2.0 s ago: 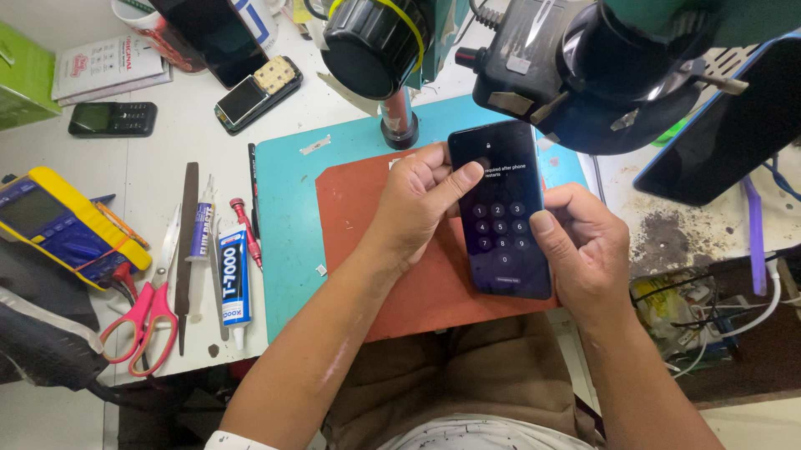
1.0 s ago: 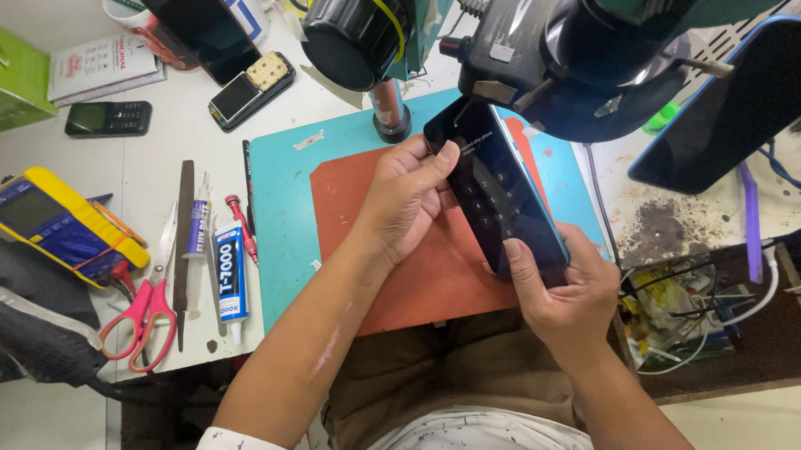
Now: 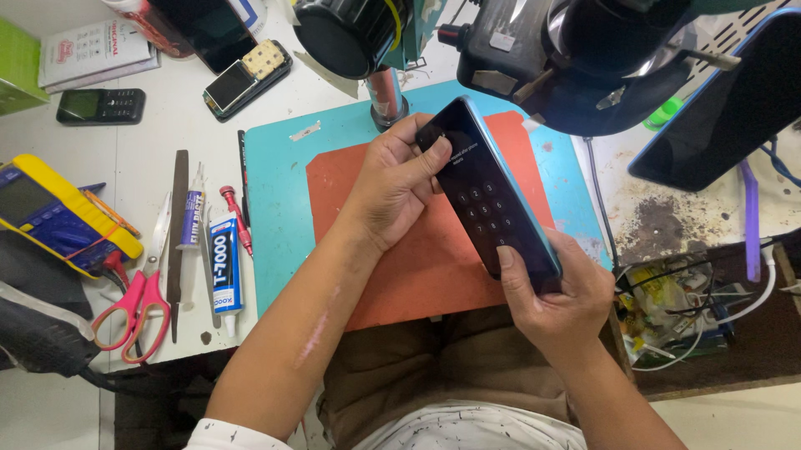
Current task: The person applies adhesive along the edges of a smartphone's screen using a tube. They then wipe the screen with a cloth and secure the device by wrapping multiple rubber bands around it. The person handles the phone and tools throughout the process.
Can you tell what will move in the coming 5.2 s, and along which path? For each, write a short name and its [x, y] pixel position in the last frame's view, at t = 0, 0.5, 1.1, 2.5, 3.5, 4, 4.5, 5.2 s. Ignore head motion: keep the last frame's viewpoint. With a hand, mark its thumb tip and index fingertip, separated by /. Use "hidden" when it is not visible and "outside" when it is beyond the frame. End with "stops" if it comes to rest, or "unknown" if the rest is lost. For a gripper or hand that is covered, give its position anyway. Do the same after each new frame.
smartphone with lit keypad screen: [489, 195] [458, 212] [424, 264] [412, 251] [412, 251] [412, 251] [418, 254] [406, 255]
blue and white T-7000 adhesive tube: [225, 265] [225, 265] [225, 265] [207, 237] [495, 389] [532, 344] [547, 328] [568, 321]
left hand: [443, 139]/[447, 134] [417, 168]/[419, 162] [355, 177]/[342, 179] [221, 256]/[199, 229] [427, 394]/[396, 398] [331, 285]/[311, 292] [410, 263]/[391, 179] [398, 225]/[391, 207]
right hand: [505, 248]/[522, 231] [496, 254]/[495, 239] [461, 298]/[445, 295] [499, 368]/[472, 384] [511, 411]/[505, 372] [551, 361]/[548, 331] [565, 345]/[563, 313] [584, 342]/[586, 313]

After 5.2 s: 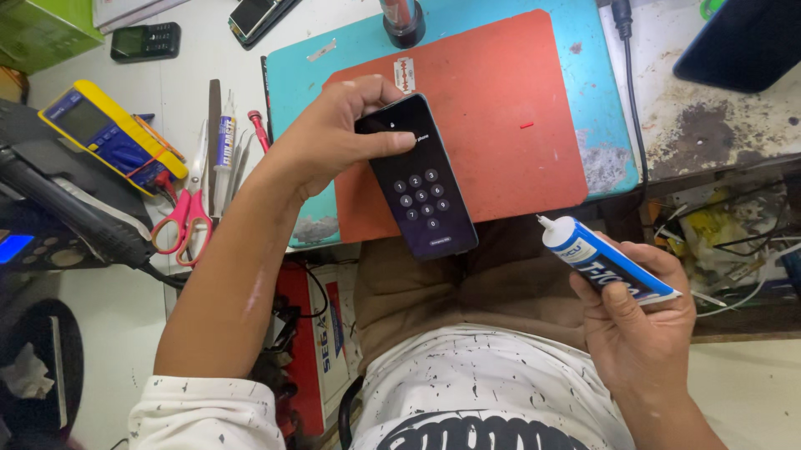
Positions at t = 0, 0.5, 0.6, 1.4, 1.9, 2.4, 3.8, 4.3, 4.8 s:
smartphone with lit keypad screen: [417, 177] [454, 183] [450, 181] [439, 186] stops
blue and white T-7000 adhesive tube: [606, 262] [623, 210] [603, 189] [552, 161] [544, 155] [519, 155] [568, 148] [569, 155] [580, 163]
left hand: [413, 144]/[408, 123] [440, 157]/[445, 128] [440, 160]/[444, 126] [441, 170]/[440, 136] [444, 171]/[441, 138] stops
right hand: [617, 286]/[628, 255] [618, 233]/[656, 198] [597, 211]/[628, 175] [547, 182]/[574, 148] [538, 171]/[560, 138] [505, 165]/[537, 131] [567, 171]/[600, 134] [566, 179]/[598, 143] [579, 186]/[611, 143]

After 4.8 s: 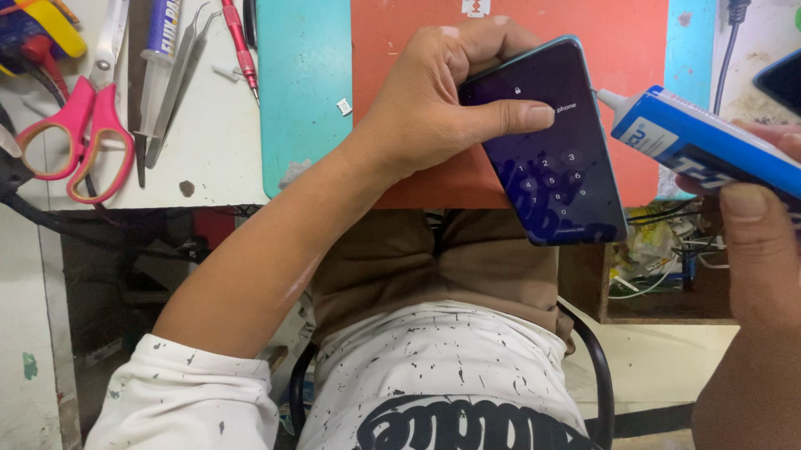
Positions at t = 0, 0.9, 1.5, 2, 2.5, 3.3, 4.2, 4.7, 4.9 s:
smartphone with lit keypad screen: [547, 145] [547, 143] [548, 138] [548, 133] [551, 134] [551, 132] stops
blue and white T-7000 adhesive tube: [712, 149] [714, 166] [716, 173] [718, 184] [719, 197] [720, 218] [726, 253] [727, 268] [728, 273]
left hand: [545, 129]/[547, 85] [542, 124]/[546, 78] [543, 117]/[538, 81] [543, 113]/[538, 79] [544, 114]/[546, 77] [540, 108]/[545, 62] [546, 108]/[548, 48] [541, 104]/[540, 38] [539, 105]/[532, 46]
right hand: [730, 180]/[740, 131] [728, 194]/[740, 155] [737, 206]/[754, 176] [734, 218]/[751, 183] [740, 228]/[766, 205] [738, 244]/[760, 226] [739, 277]/[771, 258] [732, 289]/[762, 270] [731, 295]/[758, 284]

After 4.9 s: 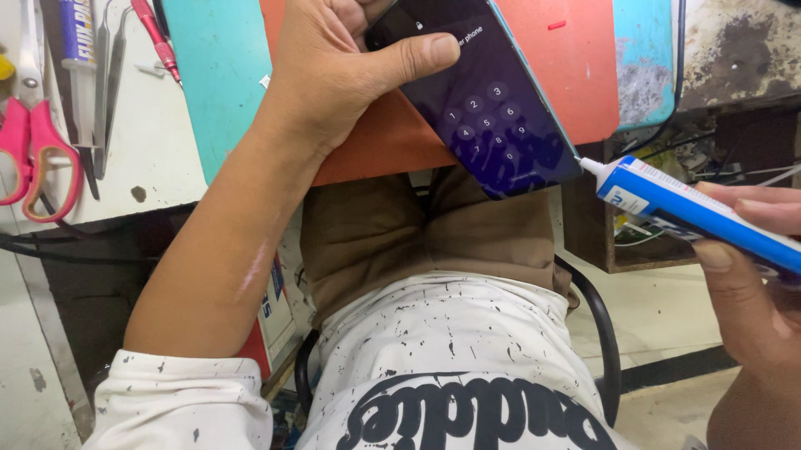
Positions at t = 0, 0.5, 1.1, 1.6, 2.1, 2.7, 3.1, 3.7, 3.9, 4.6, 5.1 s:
blue and white T-7000 adhesive tube: [700, 216] [702, 231] [696, 234] [694, 231] [688, 220] [680, 201] [673, 185] [661, 156] [654, 147] [633, 127] [626, 106]
left hand: [448, 60]/outside [447, 60]/outside [445, 58]/outside [446, 58]/outside [447, 60]/outside [446, 59]/outside [444, 62]/outside [447, 60]/outside [442, 63]/[437, 7] [446, 66]/[445, 9] [446, 66]/[448, 17]
right hand: [703, 240]/[733, 225] [701, 254]/[735, 242] [678, 253]/[729, 223] [679, 253]/[729, 228] [670, 243]/[723, 213] [663, 225]/[715, 209] [659, 214]/[708, 191] [654, 194]/[699, 152] [647, 195]/[696, 154] [621, 165]/[652, 104] [622, 154]/[644, 93]

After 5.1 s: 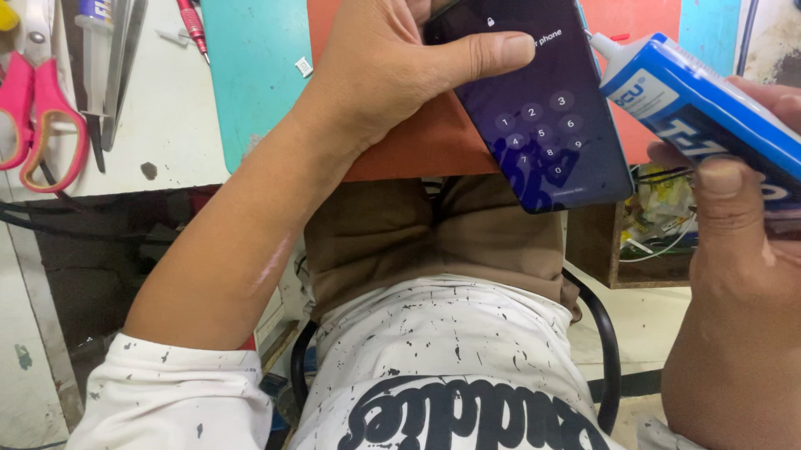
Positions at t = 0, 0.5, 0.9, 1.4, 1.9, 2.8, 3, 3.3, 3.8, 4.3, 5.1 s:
smartphone with lit keypad screen: [534, 98] [538, 101] [537, 101] [533, 101] [531, 101] [510, 107] [508, 106] [509, 106] [509, 103] [516, 100] [448, 113]
blue and white T-7000 adhesive tube: [706, 116] [703, 92] [699, 73] [691, 47] [765, 33] [695, 109] [689, 105] [690, 98] [685, 59] outside [691, 224]
left hand: [517, 60]/[525, 8] [525, 62]/[533, 6] [521, 64]/[529, 8] [524, 59]/[538, 15] [522, 66]/outside [512, 89]/[525, 30] [512, 88]/[524, 30] [514, 86]/[526, 28] [513, 84]/[521, 27] [512, 69]/[512, 22] [383, 100]/[380, 41]
right hand: [702, 166]/[720, 105] [708, 143]/[721, 80] [703, 132]/[705, 76] [721, 119]/[715, 50] outside/[766, 90] [726, 158]/[742, 126] [720, 150]/[737, 123] [719, 145]/[735, 118] [731, 139]/[737, 83] outside [755, 247]/[724, 231]

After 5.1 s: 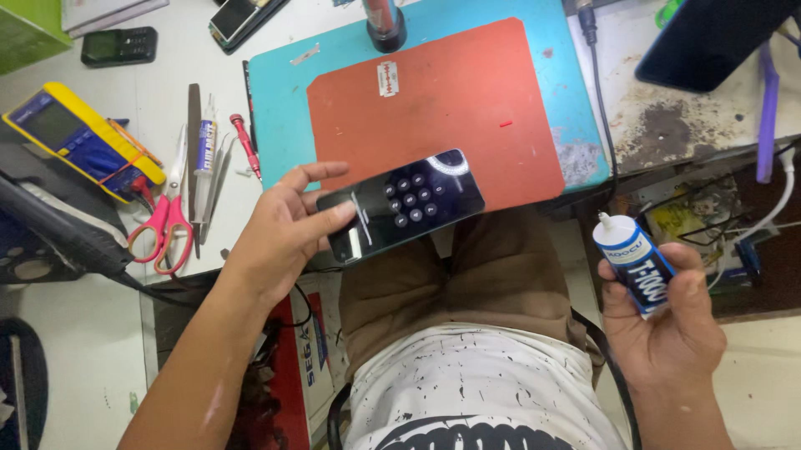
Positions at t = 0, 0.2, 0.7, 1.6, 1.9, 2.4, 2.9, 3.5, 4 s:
smartphone with lit keypad screen: [400, 206] [414, 239] [422, 135] [411, 144] [411, 148] [409, 148] [409, 150] [411, 152] [416, 153]
blue and white T-7000 adhesive tube: [637, 265] [632, 268] [634, 273] [570, 246] [568, 246] [570, 249] [573, 250] stops
left hand: [351, 206]/[353, 171] [385, 243]/[395, 220] [425, 180]/[420, 142] [418, 181]/[408, 145] [419, 183]/[408, 146] [422, 185]/[410, 144] stops
right hand: [694, 279]/[668, 269] [690, 280]/[663, 272] [672, 300]/[661, 274] [576, 263]/[587, 242] [574, 263]/[585, 242] [569, 255]/[584, 244] [570, 252]/[585, 247] [572, 249]/[588, 242] [573, 247]/[590, 239]

